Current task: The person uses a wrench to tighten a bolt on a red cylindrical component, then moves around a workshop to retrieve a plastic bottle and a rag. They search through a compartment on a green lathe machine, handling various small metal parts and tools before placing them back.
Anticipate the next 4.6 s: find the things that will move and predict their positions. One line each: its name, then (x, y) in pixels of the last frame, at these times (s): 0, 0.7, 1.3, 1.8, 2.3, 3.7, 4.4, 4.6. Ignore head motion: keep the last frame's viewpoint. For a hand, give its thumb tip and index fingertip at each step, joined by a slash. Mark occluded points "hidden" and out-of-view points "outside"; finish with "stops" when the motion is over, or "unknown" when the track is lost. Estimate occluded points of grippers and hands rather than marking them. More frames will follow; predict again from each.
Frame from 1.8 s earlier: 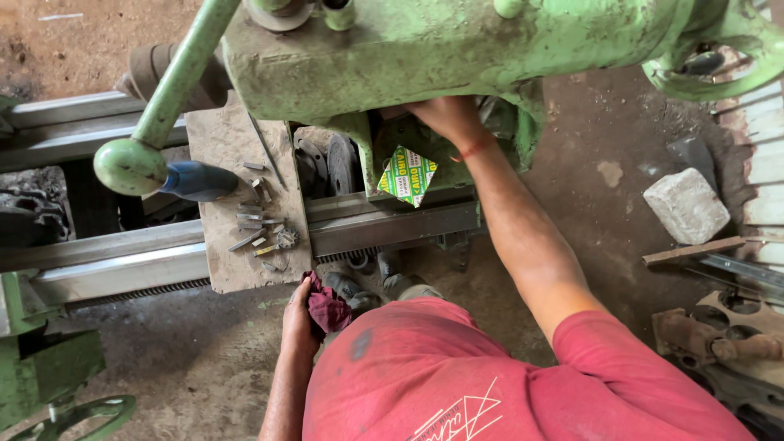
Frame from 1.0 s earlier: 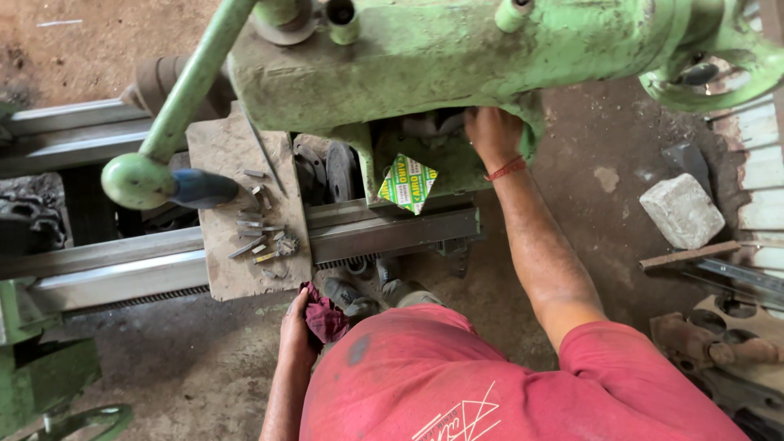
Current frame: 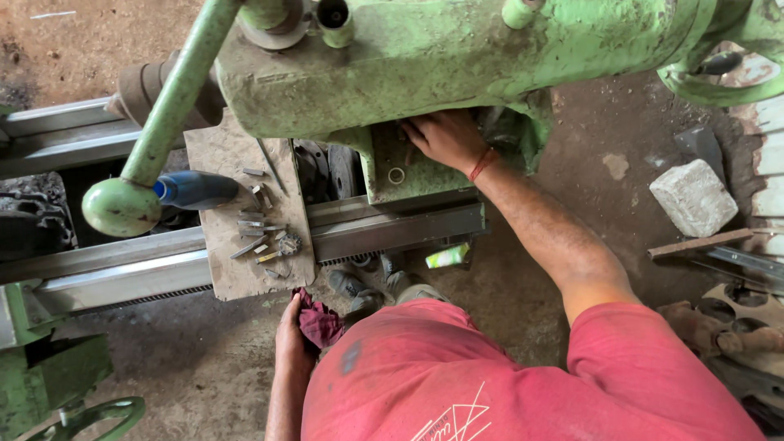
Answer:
maroon rag: (318, 322) (322, 313) (324, 314) (326, 317) (327, 318) stops
left hand: (296, 296)/(307, 294) (299, 286)/(308, 285) (302, 289)/(310, 286) (303, 291)/(311, 289) (304, 294)/(313, 290) stops
right hand: (405, 128)/(406, 113) (411, 147)/(411, 148) (418, 127)/(420, 116) (411, 121)/(409, 97) (386, 89)/(381, 68) (420, 150)/(408, 146) (409, 165)/(406, 150) (408, 150)/(408, 140)

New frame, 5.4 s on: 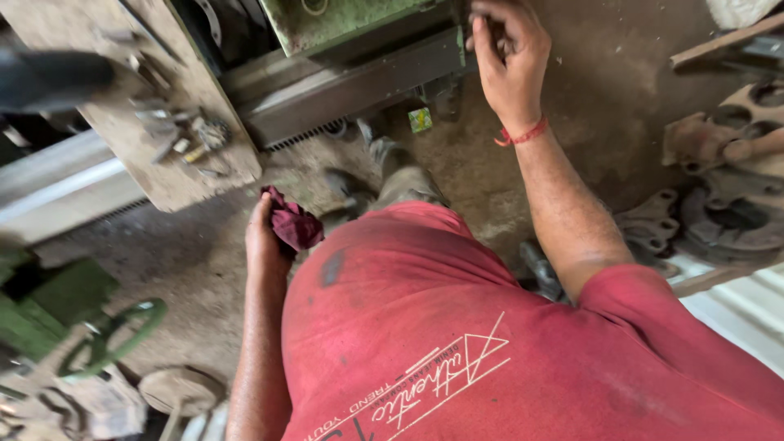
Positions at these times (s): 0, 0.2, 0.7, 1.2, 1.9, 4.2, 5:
maroon rag: (294, 223) (297, 215) (311, 212) (345, 181) (314, 129) outside hidden
short metal tool bit: (472, 31) (464, 50) hidden hidden (290, 77) (313, 219) (309, 237)
left hand: (265, 195)/(276, 197) (270, 184)/(282, 187) (283, 181)/(304, 182) (317, 122)/(334, 103) (300, 111)/(317, 96) (319, 216)/(308, 208) (318, 234)/(309, 227)
right hand: (478, 21)/(475, 14) (468, 77)/(465, 69) (416, 186)/(412, 178) (336, 176)/(327, 143) (324, 117)/(323, 111) unknown

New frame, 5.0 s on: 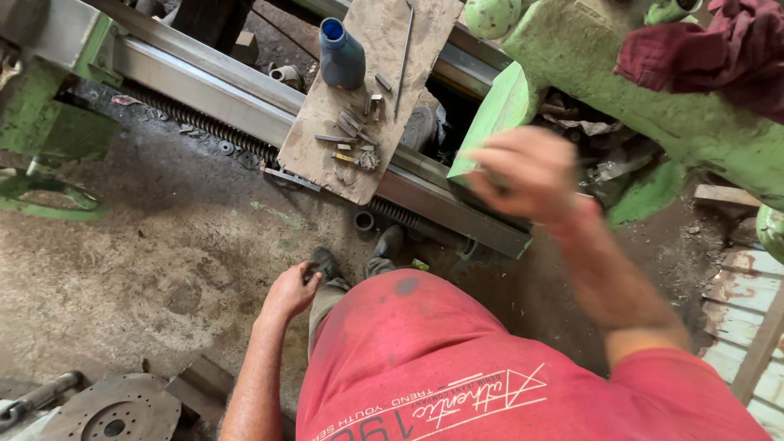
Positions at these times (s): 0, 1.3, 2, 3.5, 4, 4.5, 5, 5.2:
short metal tool bit: (309, 272) (177, 346) outside outside outside outside outside outside
long thin black hex key: hidden (234, 279) outside outside outside outside hidden hidden
small steel bolt: hidden hidden hidden hidden hidden (84, 109) outside outside
left hand: (320, 275)/(313, 265) (189, 345)/(180, 325) outside outside outside outside outside outside
right hand: (477, 165)/(479, 153) (244, 296)/(253, 303) outside outside/(12, 152) (64, 118)/(91, 104) (80, 116)/(92, 107) outside outside

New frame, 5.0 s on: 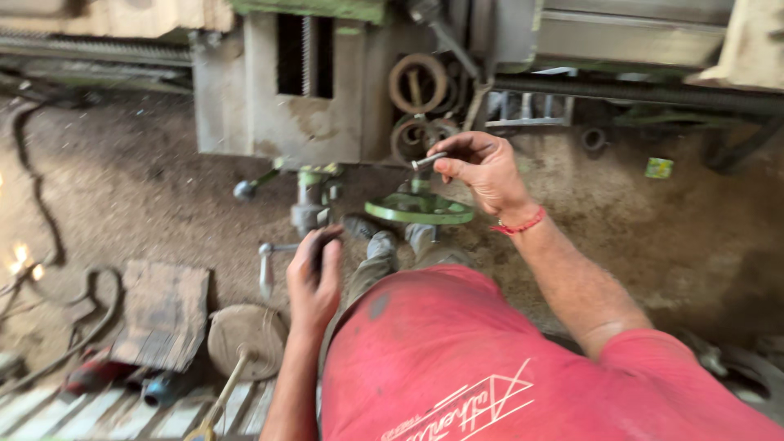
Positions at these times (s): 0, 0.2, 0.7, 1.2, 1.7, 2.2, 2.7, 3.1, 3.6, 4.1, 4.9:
short metal tool bit: (336, 227) (349, 203) (333, 230) (354, 207) (244, 231) (307, 247) (325, 244) (331, 252) (337, 257) (335, 267) (340, 262)
long thin black hex key: hidden hidden hidden (388, 267) hidden hidden hidden (453, 97) (419, 84) (383, 54) (479, 37)
small steel bolt: (429, 159) (406, 190) (380, 208) hidden hidden hidden hidden hidden hidden hidden hidden
wide rusty metal ring: (418, 82) (418, 82) (418, 82) (418, 82) (418, 82) (418, 82) (424, 88) (451, 101) stops
left hand: (333, 241)/(338, 230) (379, 226)/(365, 202) (364, 220)/(376, 224) (344, 220)/(357, 214) (245, 246)/(250, 233) (297, 253)/(315, 240) (325, 253)/(329, 236) (325, 260)/(328, 242) (329, 258)/(338, 246) (327, 270)/(336, 259) (330, 263)/(338, 252)
right hand: (443, 163)/(442, 148) (420, 194)/(415, 176) (406, 196)/(393, 197) (380, 261)/(362, 240) (412, 218)/(404, 217) (452, 133)/(454, 109) (434, 122)/(432, 104) (468, 131)/(464, 114) (429, 93)/(440, 90) (435, 60)/(433, 63) (470, 46)/(472, 41)

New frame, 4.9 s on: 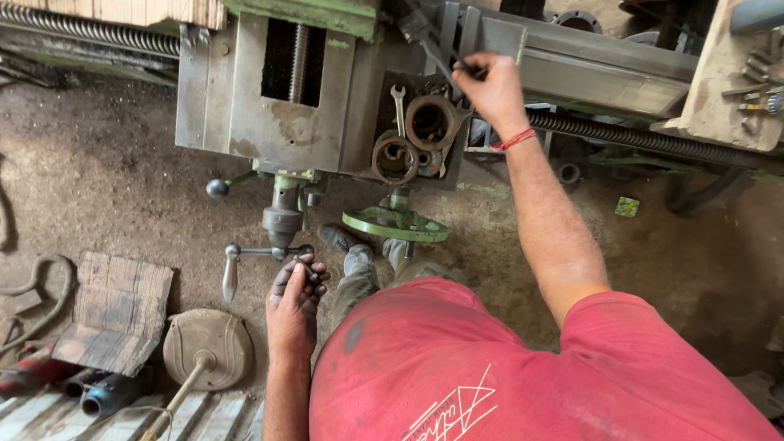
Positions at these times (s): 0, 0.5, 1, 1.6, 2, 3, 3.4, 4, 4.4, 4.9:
short metal tool bit: (306, 269) (303, 271) (308, 270) (301, 274) (239, 298) (57, 371) outside outside outside hidden
long thin black hex key: (463, 65) (408, 95) (406, 102) hidden hidden (52, 315) outside outside outside outside
left hand: (296, 269)/(306, 259) (293, 272)/(303, 262) (298, 270)/(308, 260) (294, 277)/(302, 267) (290, 274)/(299, 258) (57, 380)/(74, 351) outside outside outside outside
right hand: (454, 73)/(457, 67) (441, 88)/(440, 92) (442, 86)/(445, 93) (419, 136)/(418, 130) (314, 262)/(310, 259) (86, 332)/(77, 331) outside outside outside outside

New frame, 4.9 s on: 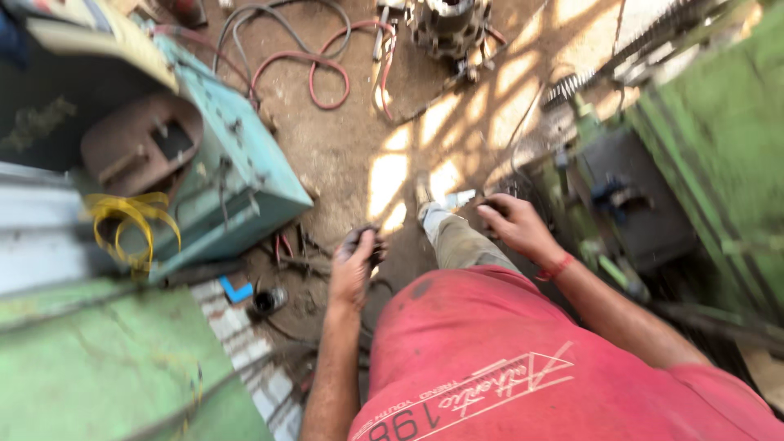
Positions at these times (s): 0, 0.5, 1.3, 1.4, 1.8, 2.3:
long thin black hex key: (461, 180) (358, 9) outside outside outside outside
left hand: (370, 232)/(376, 228) (281, 96)/(289, 95) outside outside outside outside
right hand: (481, 209)/(476, 208) (374, 22)/(378, 30) outside outside outside outside

